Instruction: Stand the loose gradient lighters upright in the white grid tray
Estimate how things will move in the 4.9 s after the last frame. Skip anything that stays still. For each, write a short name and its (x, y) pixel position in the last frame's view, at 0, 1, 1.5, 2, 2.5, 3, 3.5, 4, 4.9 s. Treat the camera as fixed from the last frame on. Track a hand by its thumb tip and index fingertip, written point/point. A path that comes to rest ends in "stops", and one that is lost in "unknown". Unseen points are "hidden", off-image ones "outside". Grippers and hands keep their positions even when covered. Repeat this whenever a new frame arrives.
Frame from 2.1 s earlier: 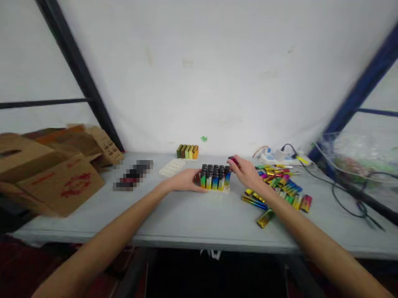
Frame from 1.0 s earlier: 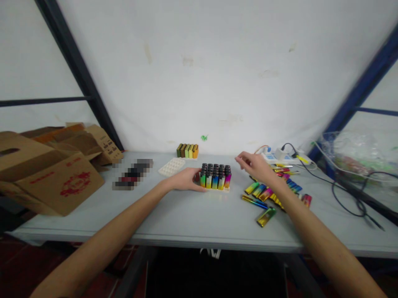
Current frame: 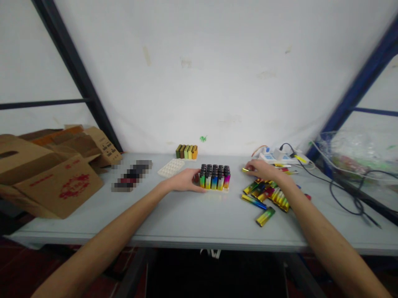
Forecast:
white grid tray full of lighters: (215, 184) (215, 184) (215, 184) (215, 184) (215, 184) (215, 184) (215, 184) (214, 184) (216, 166)
blue-gold gradient lighter: (248, 170) (245, 170) (239, 162) (235, 163) (242, 162) (240, 161) (233, 172) (227, 183) (227, 164)
left hand: (206, 192)/(205, 179) (206, 192)/(204, 179) (206, 192)/(204, 179) (206, 192)/(204, 179) (206, 192)/(204, 179) (206, 192)/(205, 179) (206, 192)/(205, 179) (206, 192)/(204, 179) (213, 174)/(207, 166)
right hand: (247, 172)/(248, 171) (237, 158)/(240, 168) (233, 161)/(237, 168) (229, 164)/(230, 169) (235, 160)/(245, 169) (230, 160)/(236, 165) (230, 164)/(234, 171) (226, 179)/(230, 175) (235, 161)/(236, 162)

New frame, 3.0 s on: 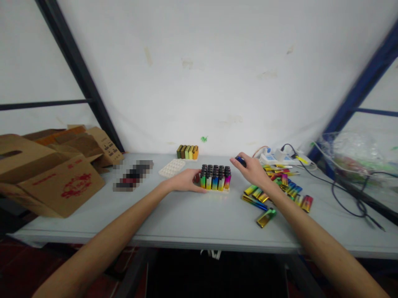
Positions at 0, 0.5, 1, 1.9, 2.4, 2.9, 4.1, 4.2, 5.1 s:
white grid tray full of lighters: (215, 185) (215, 185) (215, 184) (217, 167) (218, 161) stops
white grid tray: (172, 168) (172, 168) (172, 168) (172, 168) (172, 168) (204, 178) (218, 174) stops
blue-gold gradient lighter: (241, 161) (234, 172) (227, 183) (228, 165) (228, 159) stops
magenta-gold gradient lighter: hidden hidden hidden hidden hidden hidden (250, 174) (250, 173) (246, 159)
left hand: (207, 193)/(206, 179) (207, 193)/(205, 180) (207, 193)/(204, 179) (213, 175)/(208, 167) (198, 164)/(196, 157) (195, 193)/(199, 183) (211, 185)/(211, 174) stops
right hand: (231, 160)/(237, 165) (230, 165)/(235, 171) (227, 180)/(231, 176) (235, 162)/(236, 162) (248, 171)/(251, 167) (253, 181)/(250, 172) (247, 168)/(247, 171) (248, 169)/(249, 172) (242, 159)/(239, 157)

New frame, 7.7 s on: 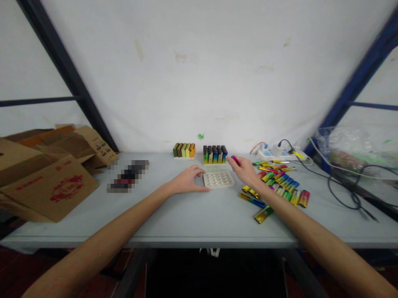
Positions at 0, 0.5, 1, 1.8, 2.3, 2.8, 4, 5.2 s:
magenta-gold gradient lighter: (236, 161) (218, 168) (213, 170) (207, 168) stops
green-gold gradient lighter: hidden hidden hidden hidden (254, 162) (232, 159) (228, 164) (209, 172)
right hand: (227, 158)/(234, 167) (217, 166)/(221, 172) (212, 171)/(216, 174) (250, 160)/(242, 152) (256, 165)/(253, 164) (227, 157)/(230, 160) (229, 153)/(222, 165) (209, 171)/(209, 170)

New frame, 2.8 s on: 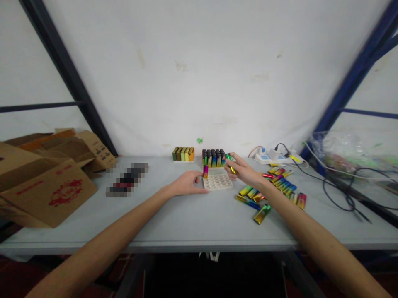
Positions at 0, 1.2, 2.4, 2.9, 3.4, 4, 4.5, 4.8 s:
green-gold gradient lighter: (231, 163) (227, 167) (209, 176) (205, 174) stops
red-gold gradient lighter: hidden hidden hidden hidden (256, 164) (229, 161) (230, 166) (232, 161)
right hand: (226, 161)/(229, 163) (228, 156)/(222, 169) (208, 174)/(209, 174) (239, 162)/(239, 163) (253, 167)/(253, 169) (229, 158)/(225, 162) (228, 158)/(227, 167) (227, 157)/(230, 167)

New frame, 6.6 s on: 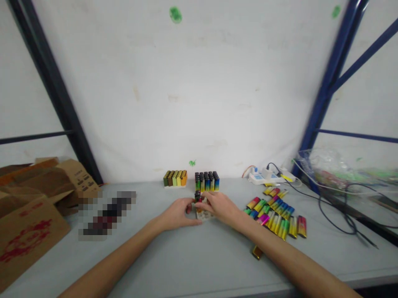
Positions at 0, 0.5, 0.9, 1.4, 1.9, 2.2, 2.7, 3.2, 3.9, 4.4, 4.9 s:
magenta-gold gradient lighter: (263, 219) (263, 219) (263, 219) (263, 219) (263, 219) (249, 250) (233, 206) (219, 190) (224, 193) (208, 206) (202, 210)

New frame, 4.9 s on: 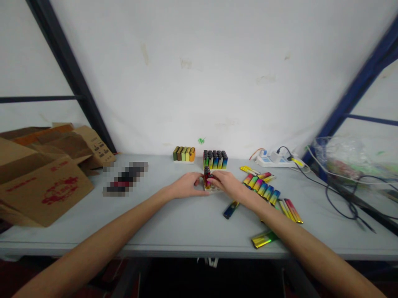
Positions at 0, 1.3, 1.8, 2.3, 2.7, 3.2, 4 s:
green-gold gradient lighter: (264, 238) (234, 172) (228, 169) (231, 171) (231, 170) (214, 180) (209, 184)
right hand: (207, 181)/(210, 183) (236, 175)/(235, 174) (226, 164)/(224, 167) (223, 168)/(230, 179) (223, 168)/(228, 177) (214, 176)/(220, 182) (222, 199)/(223, 197)

